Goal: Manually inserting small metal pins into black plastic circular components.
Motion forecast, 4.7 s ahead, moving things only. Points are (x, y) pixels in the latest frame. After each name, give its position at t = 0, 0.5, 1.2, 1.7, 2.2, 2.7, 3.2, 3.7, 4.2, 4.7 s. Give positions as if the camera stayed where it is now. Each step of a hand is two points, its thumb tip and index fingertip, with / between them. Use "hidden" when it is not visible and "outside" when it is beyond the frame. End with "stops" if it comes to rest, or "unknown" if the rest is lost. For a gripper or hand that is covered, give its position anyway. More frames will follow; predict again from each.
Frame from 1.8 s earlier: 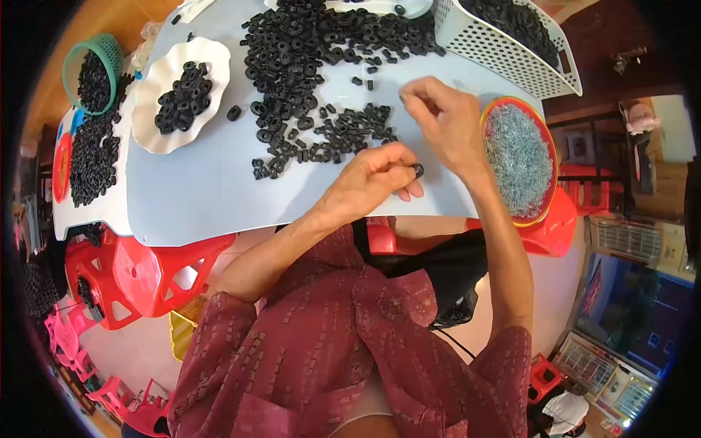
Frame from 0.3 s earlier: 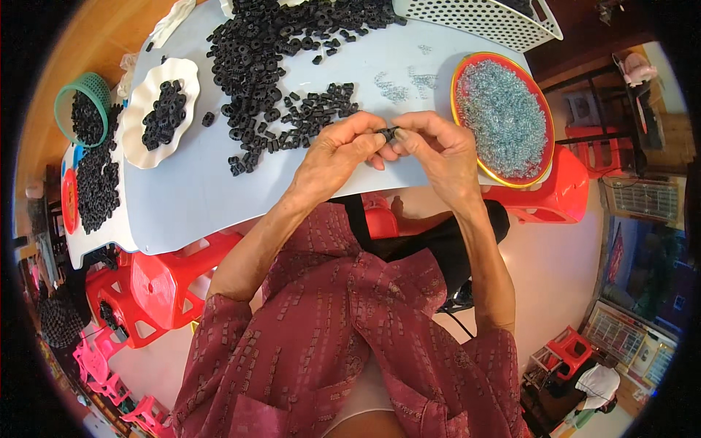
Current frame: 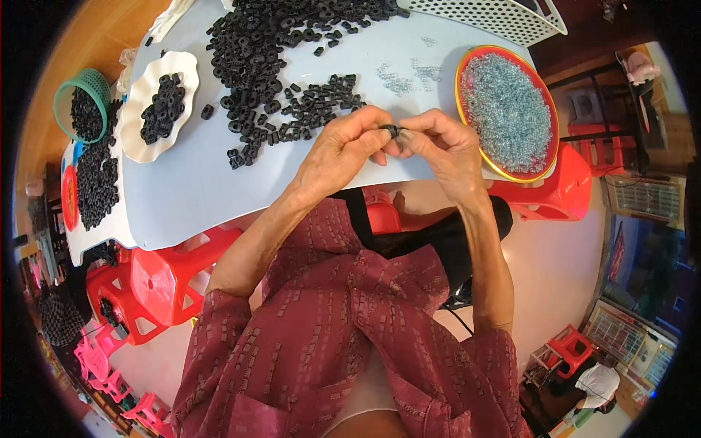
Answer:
black plastic ring component: (390, 131) (401, 127) (405, 121) (400, 132) (408, 117) hidden hidden hidden hidden hidden
small black plastic insert: hidden hidden hidden hidden hidden hidden hidden hidden (331, 76) (395, 118)
left hand: (384, 134)/(394, 139) (396, 136)/(397, 134) (395, 118)/(403, 130) (397, 117)/(402, 135) (386, 104)/(397, 127) (374, 137)/(382, 159) (384, 154)/(390, 164) (385, 153)/(390, 159) (381, 152)/(385, 158) (376, 122)/(380, 122)
right hand: (405, 135)/(400, 129) (414, 136)/(409, 128) (392, 137)/(406, 108) (388, 139)/(403, 113) (401, 120)/(411, 96) outside (334, 45)/(322, 37) (329, 71)/(323, 62) (334, 84)/(328, 73) (395, 126)/(394, 112)

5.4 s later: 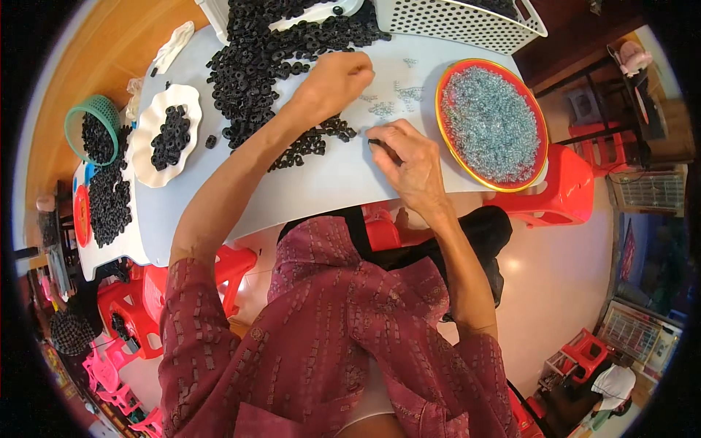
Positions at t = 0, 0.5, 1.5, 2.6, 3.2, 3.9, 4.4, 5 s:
small black plastic insert: (375, 141) (389, 147) (379, 151) hidden hidden hidden hidden (381, 141)
black plastic ring component: hidden hidden (297, 91) (377, 146) (381, 145) (377, 148) (376, 148) (360, 148)
left hand: (369, 79)/(362, 83) (378, 143)/(383, 137) (294, 85)/(298, 92) (371, 147)/(382, 139) (376, 150)/(383, 133) (366, 136)/(383, 139) (364, 143)/(380, 152) (346, 147)/(365, 145)
right hand: (378, 149)/(374, 135) (391, 149)/(387, 137) (397, 148)/(392, 137) (397, 146)/(394, 138) (396, 146)/(392, 138) (385, 159)/(380, 139) (390, 152)/(385, 136) (389, 148)/(385, 135)

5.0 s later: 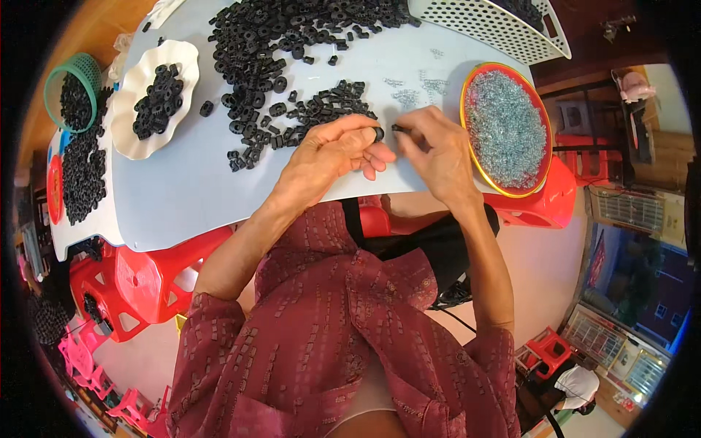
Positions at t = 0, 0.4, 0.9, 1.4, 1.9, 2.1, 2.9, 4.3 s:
small black plastic insert: (398, 128) (402, 138) (397, 144) hidden hidden hidden hidden hidden
black plastic ring component: (378, 134) (385, 138) (389, 143) (401, 133) (402, 134) (402, 135) (404, 136) hidden
left hand: (365, 131)/(382, 131) (375, 136)/(391, 138) (381, 141)/(394, 148) (396, 139)/(399, 137) (391, 129)/(403, 135) (395, 136)/(403, 135) (396, 124)/(400, 143) (382, 142)/(387, 160)
right hand: (404, 137)/(402, 123) (408, 147)/(404, 132) (404, 145)/(398, 134) (411, 140)/(407, 132) (414, 141)/(412, 125) (414, 141)/(410, 127) (392, 141)/(405, 120) (471, 50)/(471, 44)

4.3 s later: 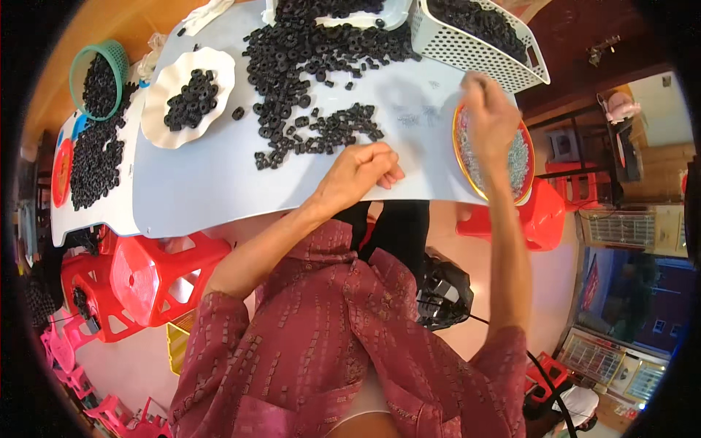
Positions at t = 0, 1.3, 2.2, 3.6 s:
left hand: (392, 157)/(396, 173) (388, 158)/(396, 171) (367, 131)/(378, 130) (376, 141)/(384, 138)
right hand: (468, 82)/(468, 78) (365, 96)/(364, 87) (389, 129)/(385, 127) (403, 139)/(399, 131)

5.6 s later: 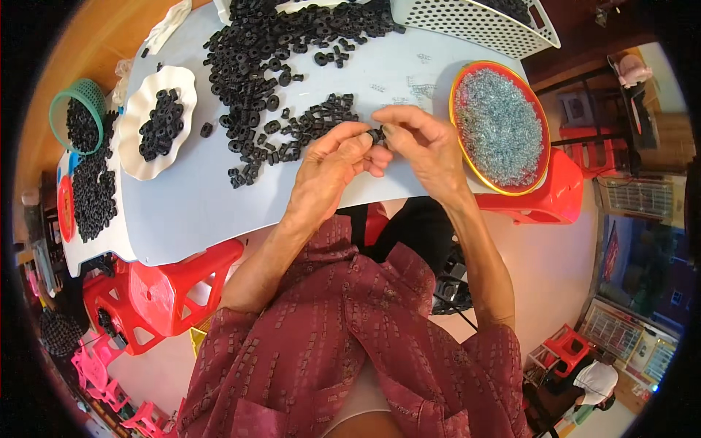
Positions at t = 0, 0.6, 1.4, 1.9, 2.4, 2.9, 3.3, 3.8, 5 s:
black plastic ring component: (375, 136) (380, 137) (384, 139) (381, 141) (386, 141) (395, 135) (391, 131) (395, 125) (416, 120)
left hand: (360, 137)/(375, 132) (368, 137)/(379, 137) (372, 140)/(385, 142) (380, 147)/(391, 145) (382, 143)/(391, 146) (391, 140)/(400, 141) (381, 133)/(392, 138) (381, 127)/(393, 136) (368, 116)/(388, 142)
right hand: (390, 129)/(379, 122) (392, 131)/(386, 127) (393, 137)/(385, 127) (394, 139)/(390, 131) (398, 140)/(394, 131) (407, 136)/(403, 124) (398, 139)/(394, 121) (380, 145)/(395, 112) (404, 127)/(415, 108)

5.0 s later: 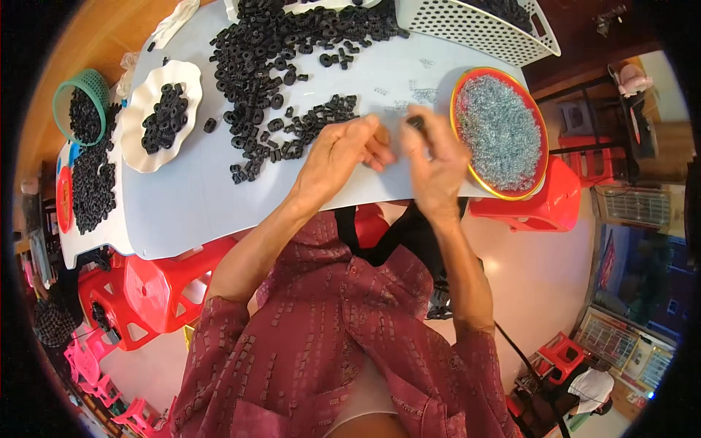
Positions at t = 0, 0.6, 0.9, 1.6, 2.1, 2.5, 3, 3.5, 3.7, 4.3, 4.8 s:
black plastic ring component: (325, 60) (325, 60) (320, 61) (358, 85) (360, 133) (354, 129) (373, 125) (386, 128) (381, 131) (371, 143) (378, 145)
left hand: (369, 117)/(388, 144) (372, 145)/(379, 160) (376, 147)/(381, 158) (349, 127)/(362, 124) (346, 126)/(362, 122) (339, 125)/(356, 122) (358, 121)/(374, 119) (372, 125)/(387, 126) (369, 127)/(384, 130) (364, 145)/(375, 138) (375, 152)/(382, 144)
right hand: (404, 129)/(415, 111) (413, 19)/outside (336, 71)/(322, 56) (368, 98)/(360, 65) (414, 99)/(410, 82) (388, 90)/(385, 82) (390, 123)/(389, 111) (400, 122)/(398, 115) (390, 130)/(388, 123) (411, 116)/(408, 105) (414, 113)/(412, 104)

